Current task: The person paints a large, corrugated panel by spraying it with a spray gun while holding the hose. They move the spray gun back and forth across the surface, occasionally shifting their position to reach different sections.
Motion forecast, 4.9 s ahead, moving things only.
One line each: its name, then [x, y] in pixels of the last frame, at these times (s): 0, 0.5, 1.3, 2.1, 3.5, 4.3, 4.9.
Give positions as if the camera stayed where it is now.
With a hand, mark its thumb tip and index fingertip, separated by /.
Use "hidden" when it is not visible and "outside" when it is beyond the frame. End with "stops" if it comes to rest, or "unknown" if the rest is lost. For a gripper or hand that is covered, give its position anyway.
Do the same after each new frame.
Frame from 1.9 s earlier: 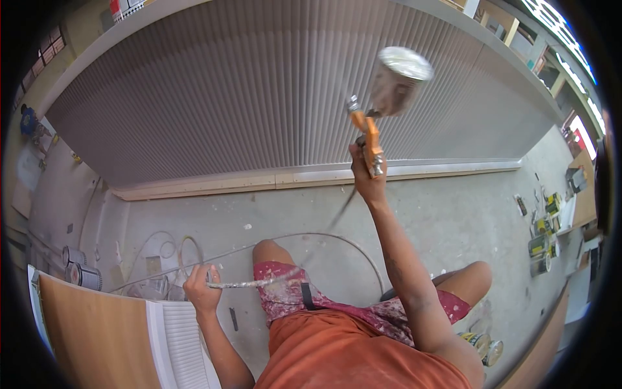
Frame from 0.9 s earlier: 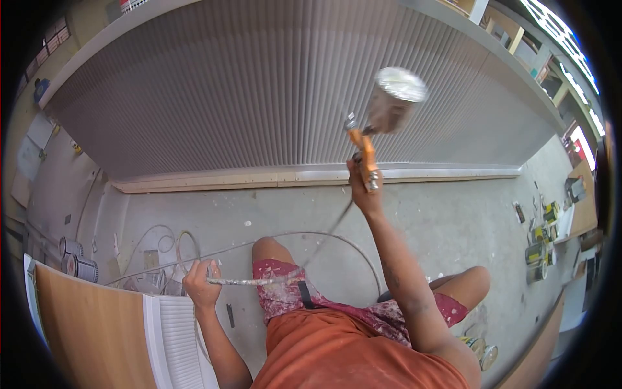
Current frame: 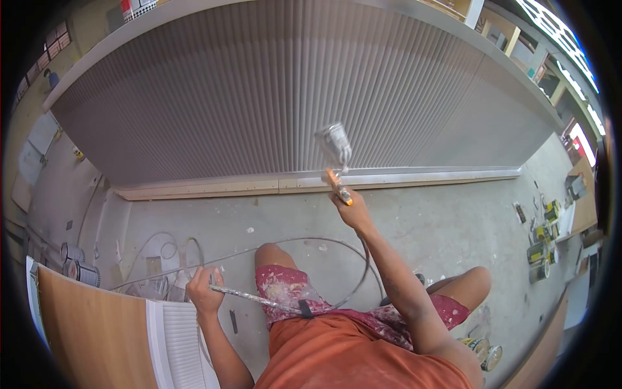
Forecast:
orange spray gun with metal paint cup: [336, 175] [368, 136] [363, 143] [358, 143] [342, 123] [341, 120] [317, 130]
paint-splattered air hose: [290, 309] [278, 273] [279, 272] [280, 272] [274, 270] [273, 268] [267, 297]
right hand: [333, 191]/[335, 184] [343, 157]/[349, 152] [339, 163]/[343, 163] [335, 161]/[340, 160] [319, 149]/[323, 147] [318, 144]/[323, 143] [304, 159]/[309, 157]

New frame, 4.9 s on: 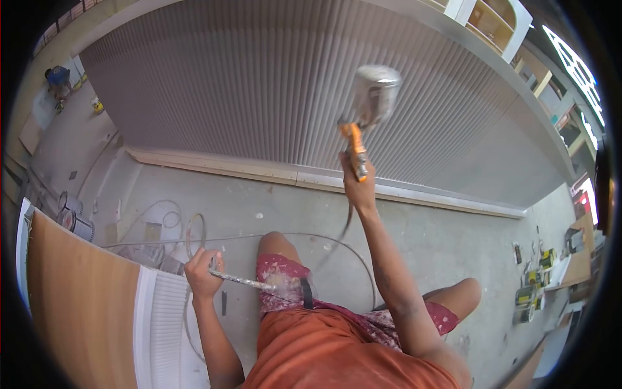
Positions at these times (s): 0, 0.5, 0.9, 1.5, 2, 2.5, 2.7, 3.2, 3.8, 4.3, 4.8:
orange spray gun with metal paint cup: [358, 132] [334, 173] [379, 123] [338, 136] [326, 167] [358, 122] [329, 158] [364, 116] [399, 187] [450, 197] [398, 189]
paint-splattered air hose: [272, 288] [284, 305] [281, 256] [283, 297] [283, 310] [281, 264] [278, 300] [278, 264] [296, 289] [332, 285] [318, 268]
left hand: [218, 255]/[216, 255] [214, 257]/[212, 258] [215, 253]/[212, 254] [216, 255]/[214, 256] [213, 258]/[211, 259] [218, 254]/[215, 255] [218, 256]/[216, 259] [219, 254]/[216, 255] [242, 246]/[236, 248] [279, 215]/[278, 212] [259, 188]/[254, 186]
right hand: [340, 157]/[344, 157] [328, 192]/[332, 186] [350, 144]/[355, 140] [327, 160]/[331, 157] [322, 183]/[325, 180] [333, 143]/[338, 142] [321, 182]/[324, 178] [336, 139]/[341, 131] [379, 209]/[385, 192] [431, 220]/[433, 201] [386, 201]/[386, 198]

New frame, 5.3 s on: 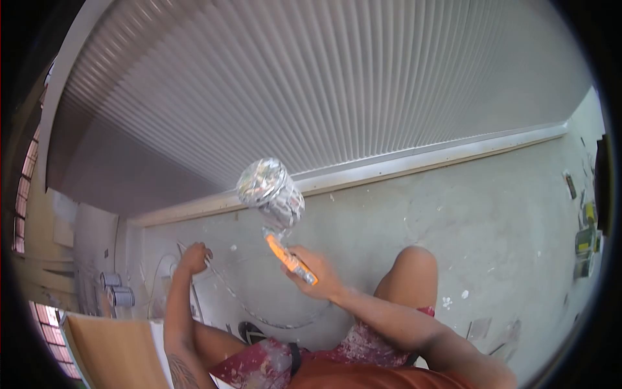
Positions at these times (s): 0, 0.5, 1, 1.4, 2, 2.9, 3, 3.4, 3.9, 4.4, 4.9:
orange spray gun with metal paint cup: [280, 243] [304, 270] [265, 273] [258, 278] [249, 275] [246, 258] [245, 255] [247, 247] [304, 239] [282, 241] [263, 245]
paint-splattered air hose: [268, 323] [238, 306] [209, 283] [221, 317] [227, 338] [196, 303] [197, 302] [219, 316] [260, 314] [255, 317] [247, 325]
left hand: [202, 265]/[210, 258] [225, 277]/[248, 270] [251, 270]/[267, 270] [234, 268]/[250, 276] [232, 256]/[238, 271] [243, 360]/[243, 349] [260, 363]/[259, 352] [229, 315]/[226, 296] [192, 318]/[185, 311] [205, 288]/[198, 286] [203, 290]/[197, 287]
right hand: [285, 269]/[286, 256] [292, 300]/[298, 292] [268, 300]/[271, 288] [261, 307]/[264, 299] [250, 301]/[250, 292] [236, 268]/[243, 265] [237, 265]/[240, 267] [239, 263]/[244, 267] [296, 259]/[301, 261] [274, 258]/[278, 255] [256, 261]/[260, 263]

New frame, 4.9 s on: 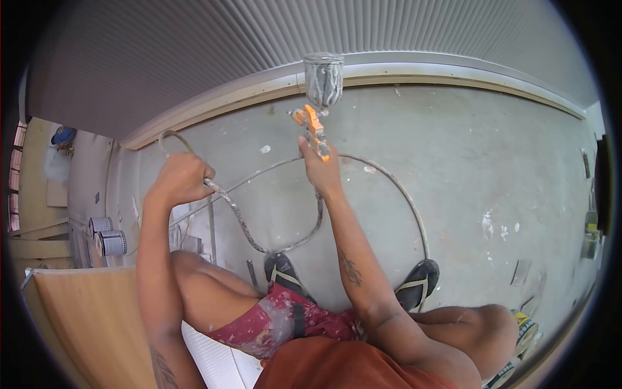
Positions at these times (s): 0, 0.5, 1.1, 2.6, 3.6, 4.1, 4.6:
orange spray gun with metal paint cup: [315, 117] [419, 100] [517, 127] [464, 114] [407, 93] [492, 108] [378, 86]
paint-splattered air hose: [272, 252] [301, 228] [353, 197] [317, 234] [305, 246] [327, 208] [307, 250]
left hand: [207, 189]/[197, 183] [214, 186]/[202, 181] [238, 181]/[224, 178] [220, 186]/[200, 179] [215, 182]/[192, 179] [209, 180]/[196, 179] [211, 185]/[196, 182]
right hand: [301, 140]/[303, 148] [396, 111]/[392, 123] [501, 121]/[490, 123] [442, 120]/[433, 135] [385, 117]/[384, 130] [469, 110]/[461, 122] [362, 118]/[366, 133]

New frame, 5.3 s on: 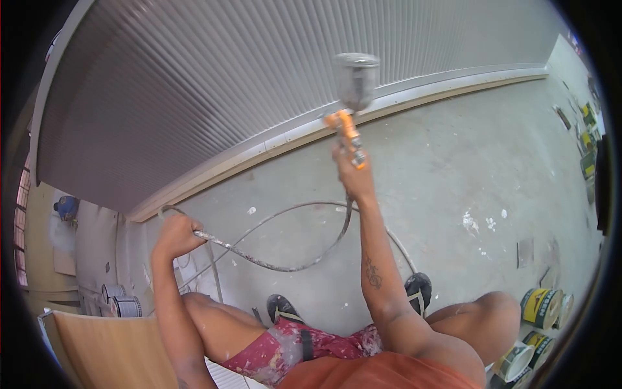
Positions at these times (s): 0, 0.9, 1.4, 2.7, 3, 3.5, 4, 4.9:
orange spray gun with metal paint cup: [348, 122] [380, 109] [397, 100] [413, 87] [303, 117] [453, 86] [304, 101] [302, 98]
paint-splattered air hose: [292, 269] [293, 260] [294, 260] [301, 241] [292, 282] [307, 227] [291, 279] [291, 275]
right hand: [332, 147]/[333, 153] [358, 134]/[358, 141] [373, 121]/[374, 137] [389, 102]/[388, 111] [296, 148]/[303, 153] [430, 92]/[425, 103] [295, 137]/[304, 150] [291, 133]/[301, 143]

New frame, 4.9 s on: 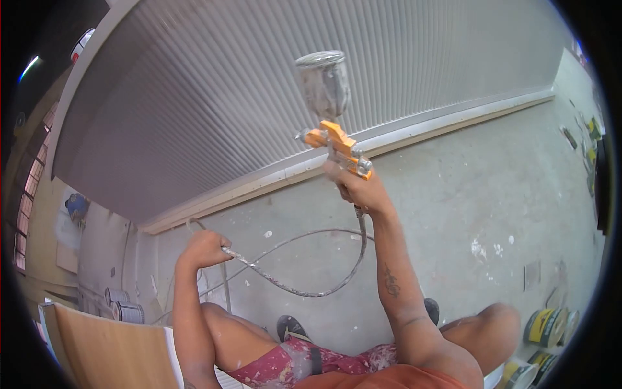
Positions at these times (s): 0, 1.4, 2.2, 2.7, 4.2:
orange spray gun with metal paint cup: [333, 134] [472, 101] [432, 88] [333, 95] [469, 62]
paint-splattered air hose: [309, 295] [326, 240] [321, 263] [308, 279] [331, 241]
right hand: [323, 165]/[331, 174] [444, 106]/[441, 109] [401, 106]/[400, 120] [322, 132]/[326, 138] [444, 70]/[439, 75]

